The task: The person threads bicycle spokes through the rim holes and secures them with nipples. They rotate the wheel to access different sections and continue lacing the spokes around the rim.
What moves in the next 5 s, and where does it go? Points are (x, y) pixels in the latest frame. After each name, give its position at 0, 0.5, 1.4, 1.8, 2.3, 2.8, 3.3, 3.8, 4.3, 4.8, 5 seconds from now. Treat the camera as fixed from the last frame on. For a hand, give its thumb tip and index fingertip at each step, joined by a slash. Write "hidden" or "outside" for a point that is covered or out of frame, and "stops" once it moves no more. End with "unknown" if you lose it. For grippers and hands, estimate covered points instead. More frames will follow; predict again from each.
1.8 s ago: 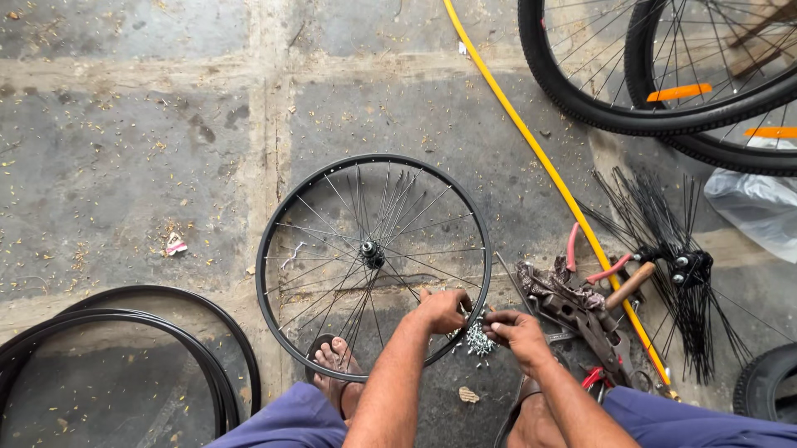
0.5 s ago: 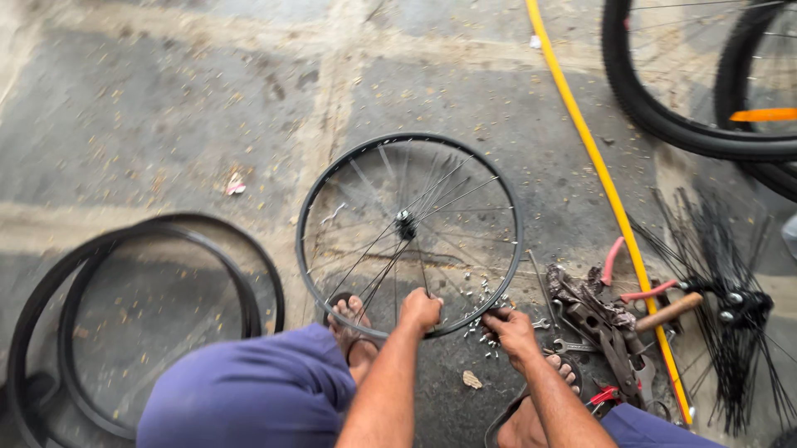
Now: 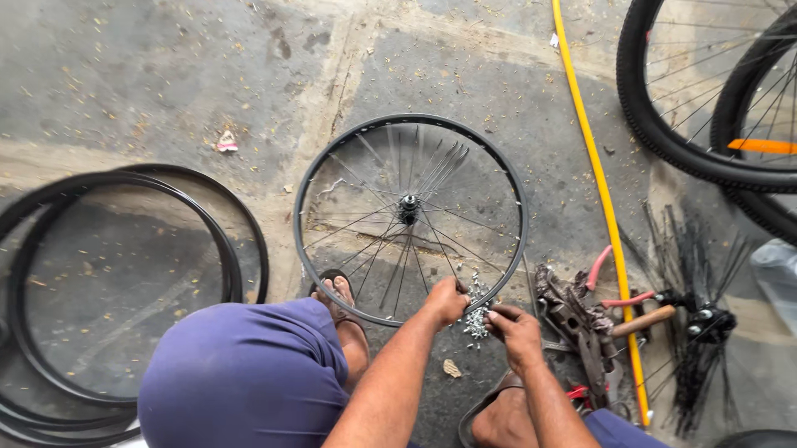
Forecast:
left hand: (487, 285)/(476, 277) (469, 277)/(458, 272) (474, 263)/(466, 262) (479, 262)/(469, 262) (479, 241)/(473, 255) (481, 233)/(468, 244) (495, 240)/(473, 233) (511, 297)/(516, 272) (506, 287)/(506, 262) (502, 284)/(499, 262) (495, 280)/(500, 262)
right hand: (487, 304)/(485, 297) (477, 312)/(479, 304) (487, 302)/(488, 296) (489, 299)/(491, 293) (495, 294)/(499, 285) (498, 294)/(503, 286) (500, 290)/(506, 283) (492, 273)/(502, 265) (487, 277)/(493, 267) (483, 272)/(486, 266) (477, 274)/(476, 274)

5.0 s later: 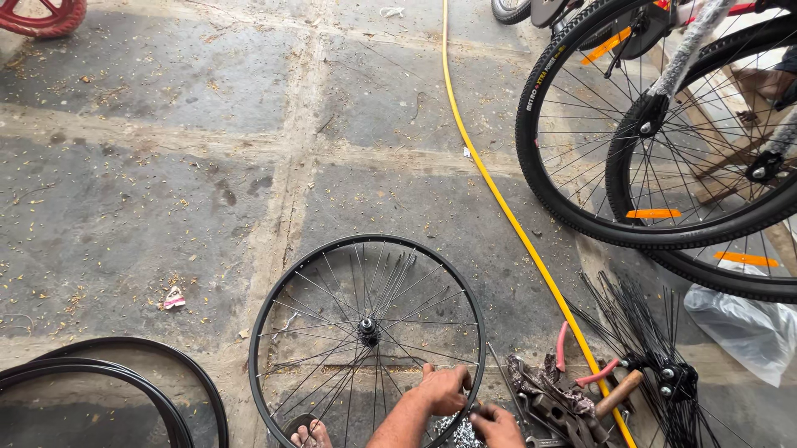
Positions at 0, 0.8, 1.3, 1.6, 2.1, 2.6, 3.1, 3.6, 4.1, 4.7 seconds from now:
black spoked bicycle wheel without tire: (367, 339) (368, 350) (372, 350) (372, 349) (373, 351) (379, 335) (386, 369) (377, 349) (385, 320) (416, 312)
left hand: (473, 406)/(474, 383) (463, 413)/(471, 394) (466, 412)/(470, 392) (465, 414)/(469, 394) (482, 410)/(466, 394) (454, 348)/(444, 330) (415, 334)/(383, 303) (422, 337)/(377, 298) (375, 365)/(367, 334) (392, 319)/(391, 321)
right hand: (455, 401)/(455, 399) outside outside outside (506, 445)/(494, 441) (534, 372)/(531, 379) (490, 403)/(482, 399) (382, 387)/(375, 345) (373, 361)/(376, 351) (428, 366)/(441, 367)

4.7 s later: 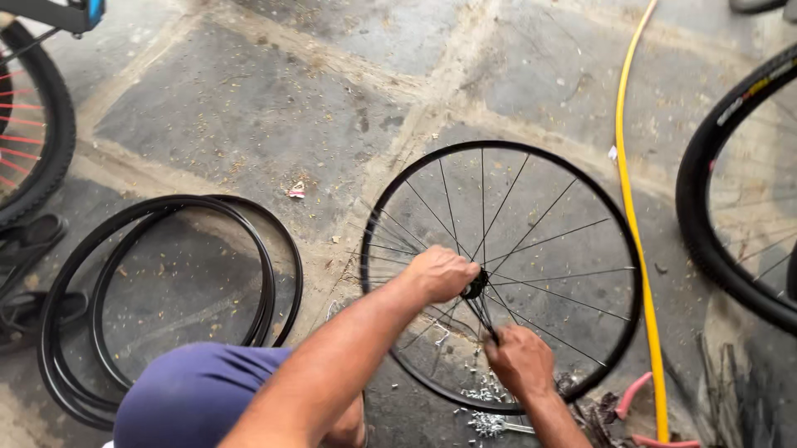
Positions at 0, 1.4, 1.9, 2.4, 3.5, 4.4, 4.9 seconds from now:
black spoked bicycle wheel without tire: (492, 279) (451, 290) (447, 284) (451, 286) stops
left hand: (467, 272)/(465, 274) (465, 330)/(443, 317) (459, 312)/(443, 299) (453, 314)/(440, 301) (457, 307)/(443, 298) (463, 308)/(457, 307) (463, 315)/(455, 309)
right hand: (483, 332)/(495, 341) (436, 357)/(454, 385) (438, 378)/(454, 373) (477, 279)/(463, 275) (452, 314)/(452, 314) (457, 319)/(458, 320) (462, 323)/(461, 325)

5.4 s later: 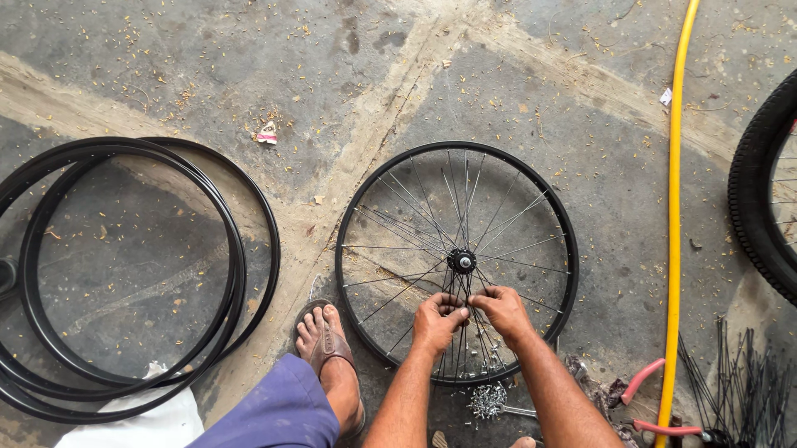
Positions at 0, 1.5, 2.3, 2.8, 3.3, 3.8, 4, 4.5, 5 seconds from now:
left hand: (478, 298)/(471, 290) (473, 299)/(467, 297) (469, 299)/(459, 298) (470, 298)/(462, 298) (465, 301)/(457, 300) (474, 286)/(449, 272) (495, 299)/(483, 308) (513, 319)/(490, 316) (509, 320)/(484, 316)
right hand: (468, 297)/(468, 299) (472, 297)/(491, 289) (476, 286)/(485, 272) (490, 278)/(492, 278) (457, 291)/(465, 285) (483, 331)/(482, 339) (485, 340)/(477, 357) (525, 359)/(519, 354) (523, 343)/(526, 351)

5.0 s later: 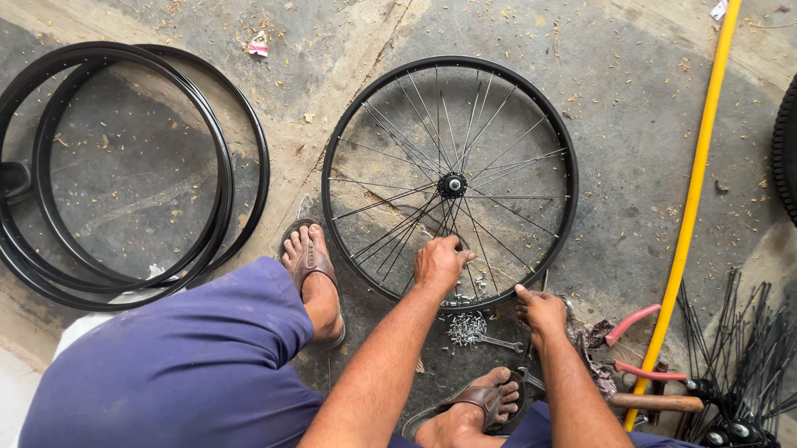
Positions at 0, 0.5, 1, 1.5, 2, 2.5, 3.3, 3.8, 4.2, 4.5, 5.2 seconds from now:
black spoked bicycle wheel without tire: (451, 185) (453, 186) (451, 183) (469, 167) (409, 201) (373, 237) (346, 238) (351, 229) (331, 231) (331, 231) (323, 268)
left hand: (489, 243)/(467, 240) (495, 245)/(471, 238) (481, 253)/(459, 243) (539, 273)/(527, 254) (479, 242)/(475, 227) (426, 294)/(424, 284) (405, 292)/(408, 274) (397, 295)/(401, 269) (382, 297)/(387, 263) (376, 293)/(382, 259) (359, 313)/(377, 295)
right hand: (512, 278)/(516, 286) (519, 284)/(520, 288) (517, 282)/(518, 288) (568, 259)/(565, 261) (560, 306)/(558, 287) (513, 326)/(509, 322) (428, 349)/(432, 329) (424, 313)/(456, 271) (399, 348)/(409, 269) (396, 352)/(409, 281) (397, 304)/(392, 267)

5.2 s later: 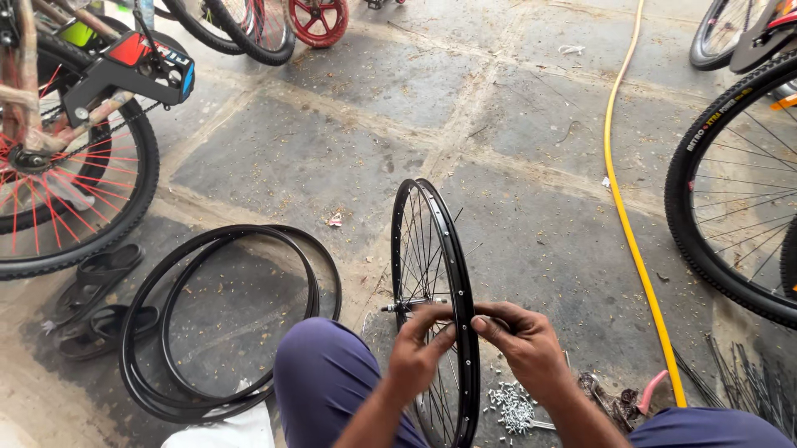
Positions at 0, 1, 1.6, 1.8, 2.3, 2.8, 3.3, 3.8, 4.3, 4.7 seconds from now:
black spoked bicycle wheel without tire: (431, 309) (418, 305) (418, 299) (423, 300) (445, 307) (457, 312) stops
left hand: (457, 330)/(464, 322) (430, 308)/(441, 293) (434, 296)/(445, 287) (437, 275)/(456, 274) (459, 312)/(454, 316) (493, 338)/(498, 337) (498, 341)/(498, 336) (494, 340)/(494, 333) (494, 339)/(495, 334) (488, 334)/(480, 329)
right hand: (479, 321)/(469, 307) (496, 398)/(488, 398) (459, 379)/(445, 380) (473, 376)/(457, 378) (502, 390)/(488, 390) (512, 407)/(505, 403) (550, 382)/(547, 368) (524, 363)/(522, 350) (517, 360)/(519, 346) (517, 345)/(520, 320)

